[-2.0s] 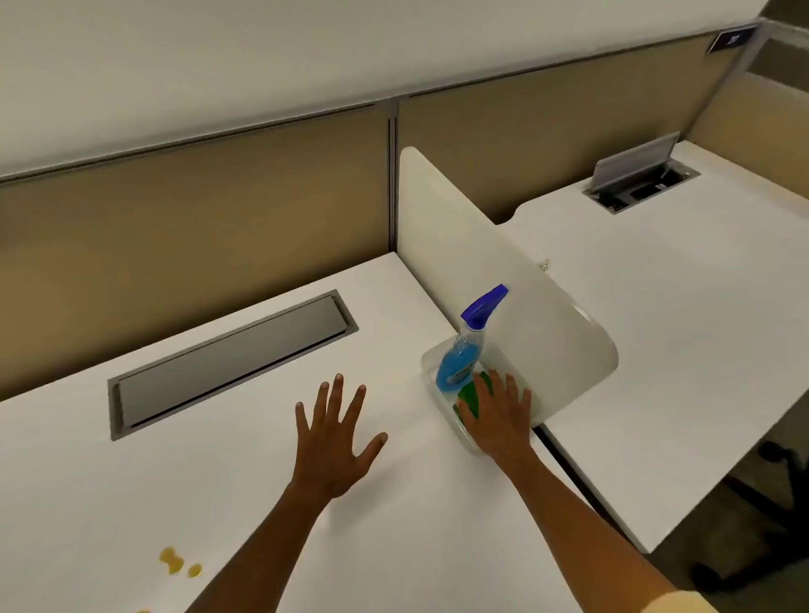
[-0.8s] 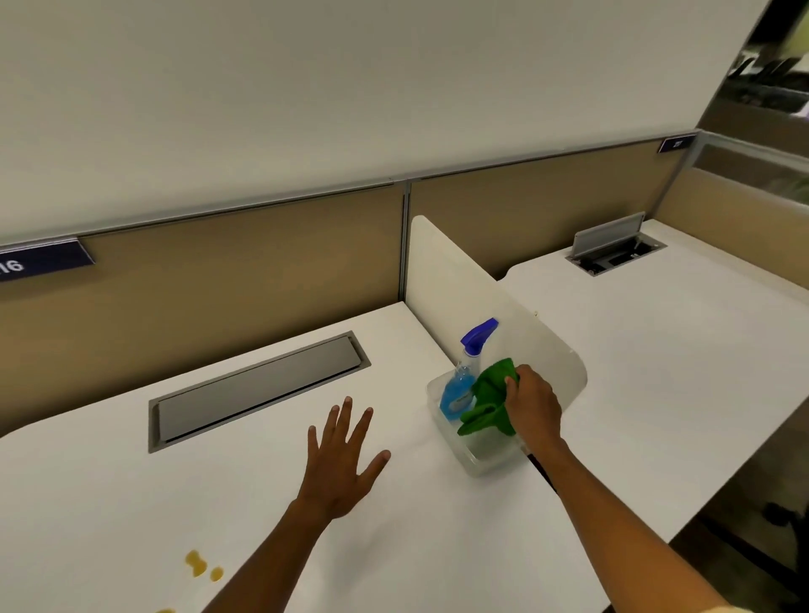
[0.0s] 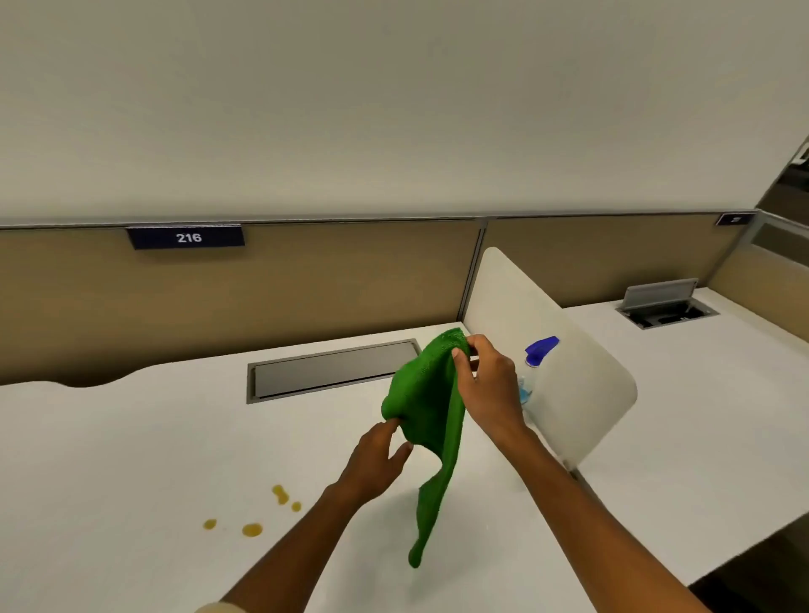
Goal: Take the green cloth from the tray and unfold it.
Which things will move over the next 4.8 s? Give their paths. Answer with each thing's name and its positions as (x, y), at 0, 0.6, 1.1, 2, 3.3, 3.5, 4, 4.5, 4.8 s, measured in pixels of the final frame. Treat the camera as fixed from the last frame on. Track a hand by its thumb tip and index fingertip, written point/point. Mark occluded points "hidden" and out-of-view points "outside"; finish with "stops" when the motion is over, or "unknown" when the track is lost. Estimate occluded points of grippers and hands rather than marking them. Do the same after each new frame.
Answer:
green cloth: (427, 404) (311, 430) (317, 446) (371, 399) (412, 346) (427, 347) (429, 359) (408, 350) (405, 353)
left hand: (408, 442)/(400, 417) (278, 454)/(272, 416) (256, 436)/(270, 430) (343, 342)/(343, 342) (370, 237)/(372, 230) (396, 209)/(401, 218) (356, 210)/(393, 269) (362, 236)/(391, 280) (367, 251)/(388, 287)
right hand: (459, 347)/(461, 342) (333, 338)/(333, 336) (392, 331)/(388, 331) (418, 380)/(413, 373) (493, 268)/(477, 265) (487, 261)/(476, 256) (482, 291)/(474, 287) (450, 310)/(462, 274) (447, 330)/(461, 293)

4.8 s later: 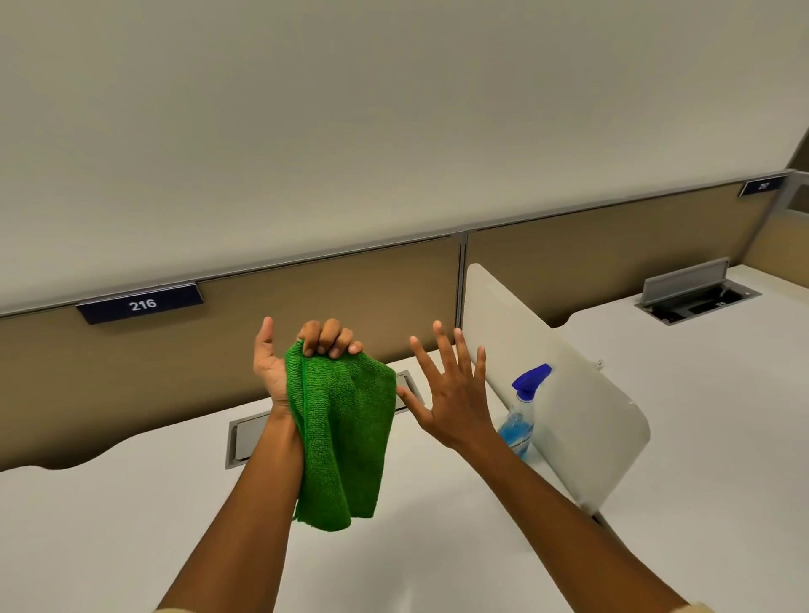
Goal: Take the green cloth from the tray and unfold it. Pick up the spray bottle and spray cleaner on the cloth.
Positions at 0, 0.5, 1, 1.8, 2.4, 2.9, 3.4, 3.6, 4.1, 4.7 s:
green cloth: (339, 430) (380, 412) (396, 404) (355, 394) (289, 414) (144, 486) (46, 520) (56, 512) (122, 480) (154, 456)
blue spray bottle: (521, 415) (521, 415) (516, 417) (520, 418) (457, 379) (317, 471) (224, 579) (242, 579) (285, 558) (323, 561)
left hand: (283, 314)/(311, 353) (340, 321)/(358, 349) (361, 319)/(378, 346) (313, 301)/(335, 332) (226, 292)/(256, 331) (47, 333)/(96, 383) outside outside/(1, 406) (37, 332)/(76, 384) (85, 316)/(118, 363)
right hand: (402, 385)/(417, 338) (465, 419)/(480, 389) (503, 417)/(523, 414) (509, 393)/(531, 382) (437, 344)/(455, 323) (275, 418)/(287, 396) (130, 517)/(155, 511) (146, 513)/(180, 508) (204, 486)/(218, 497) (243, 510)/(248, 509)

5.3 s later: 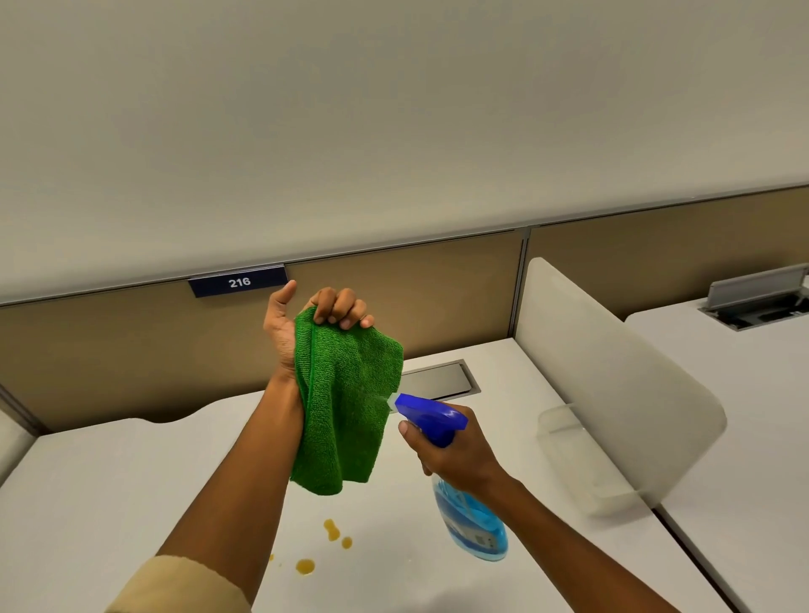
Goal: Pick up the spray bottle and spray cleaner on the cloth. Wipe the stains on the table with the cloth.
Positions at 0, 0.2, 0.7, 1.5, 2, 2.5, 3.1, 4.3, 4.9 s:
green cloth: (344, 398) (358, 402) (384, 425) (408, 422) (431, 418) (433, 425) (379, 460) (396, 432) (361, 485)
blue spray bottle: (459, 485) (472, 482) (513, 468) (529, 475) (535, 489) stops
left hand: (306, 280)/(321, 321) (322, 285)/(335, 326) (354, 313)/(365, 350) (380, 319)/(388, 354) (404, 314)/(413, 350) (412, 314)/(419, 352) (353, 417)/(330, 403) (351, 415)/(356, 406) (313, 493)/(322, 489)
right hand: (401, 425)/(410, 435) (422, 418)/(431, 423) (494, 417)/(496, 410) (522, 430)/(527, 424) (527, 444)/(544, 406) (476, 400)/(488, 354) (416, 410)/(411, 410) (421, 418)/(422, 412) (368, 530)/(379, 523)

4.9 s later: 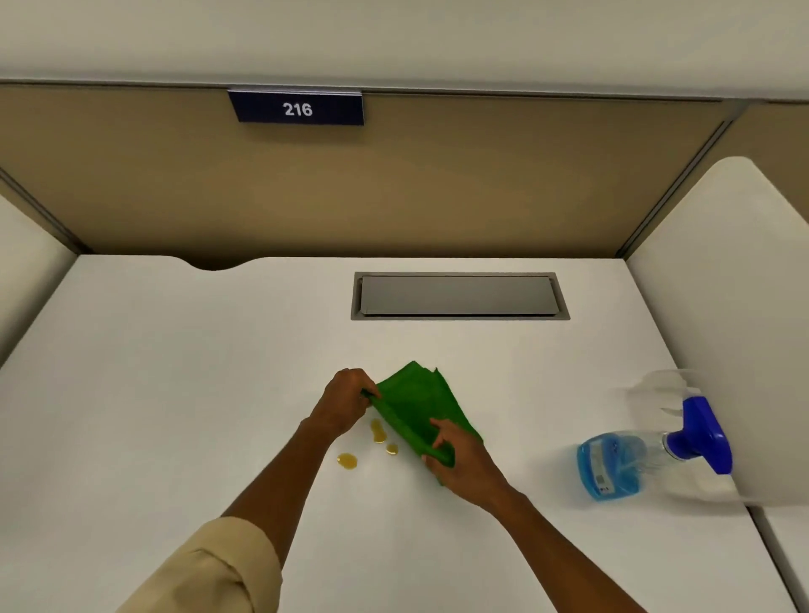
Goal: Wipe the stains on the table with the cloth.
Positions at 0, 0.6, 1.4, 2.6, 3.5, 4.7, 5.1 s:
green cloth: (421, 407) (353, 426) (341, 441) (349, 493) (379, 434) (456, 421) (461, 432)
left hand: (365, 401)/(375, 398) (281, 431)/(295, 426) (253, 494)/(234, 455) (260, 494)/(240, 452) (265, 478)/(245, 441) (270, 469)/(249, 436) (272, 469)/(250, 436)
right hand: (423, 458)/(436, 455) (330, 483)/(345, 479) (284, 465)/(299, 417) (291, 498)/(312, 453) (327, 428)/(350, 395) (408, 401)/(433, 377) (412, 413)/(437, 387)

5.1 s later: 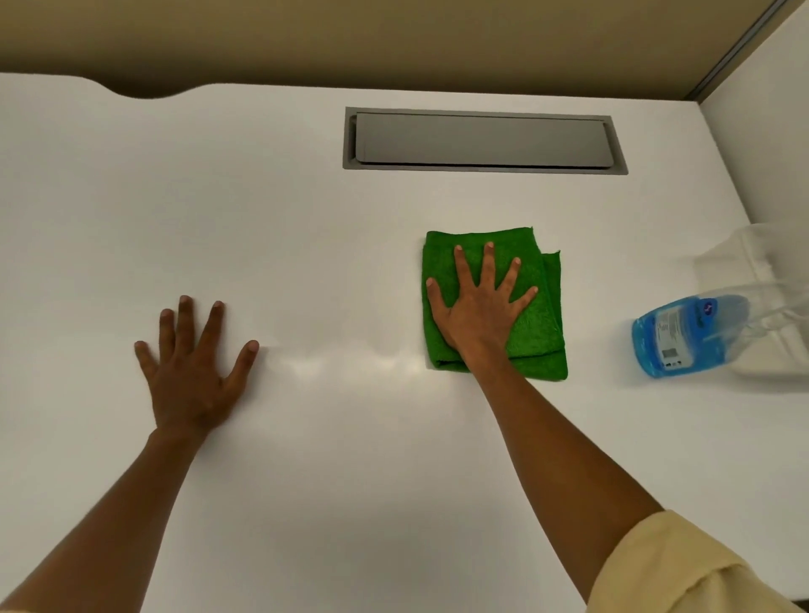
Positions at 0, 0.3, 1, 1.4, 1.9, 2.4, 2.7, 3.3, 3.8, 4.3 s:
green cloth: (493, 303) (539, 366) (559, 369) (525, 317) (378, 291) (328, 356) (340, 383) (327, 277) (336, 300) (364, 357)
right hand: (431, 280)/(462, 250) (474, 339)/(506, 305) (500, 334)/(535, 306) (466, 283)/(503, 259) (308, 277)/(342, 242) (251, 354)/(280, 305) (265, 382)/(293, 332) (256, 265)/(290, 231) (263, 292)/(295, 255) (291, 349)/(323, 305)

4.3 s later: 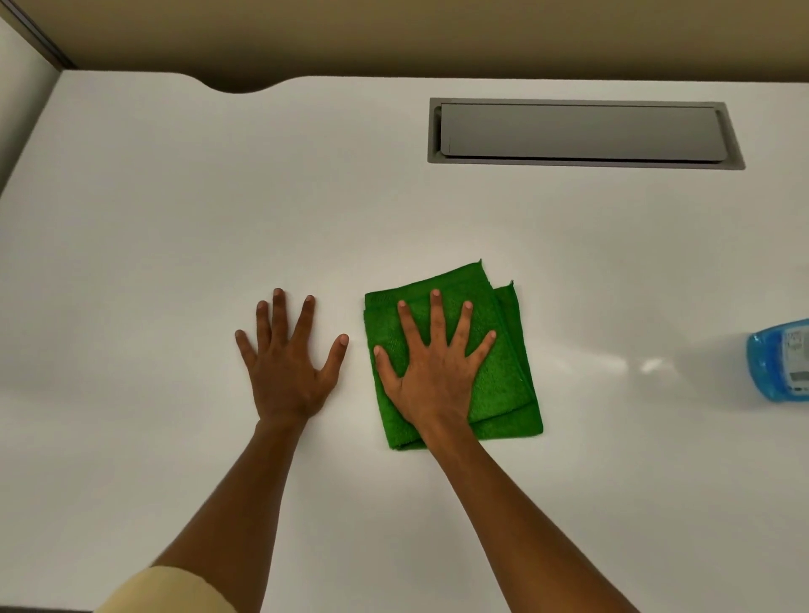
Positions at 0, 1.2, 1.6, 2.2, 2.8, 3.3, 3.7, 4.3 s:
green cloth: (453, 358) (558, 340) (603, 356) (412, 386) (592, 397) (597, 338) (444, 284) (404, 362)
left hand: (339, 338)/(307, 300) (338, 338)/(306, 301) (341, 340)/(305, 300) (341, 340)/(307, 299) (341, 340)/(308, 302) (342, 340)/(307, 302) (338, 338)/(305, 300) (327, 335)/(282, 292)
right hand: (382, 346)/(411, 303) (491, 314)/(524, 281) (537, 311)/(576, 286) (342, 377)/(373, 329) (527, 355)/(569, 326) (538, 290)/(581, 271) (376, 267)/(410, 233) (331, 371)/(348, 316)

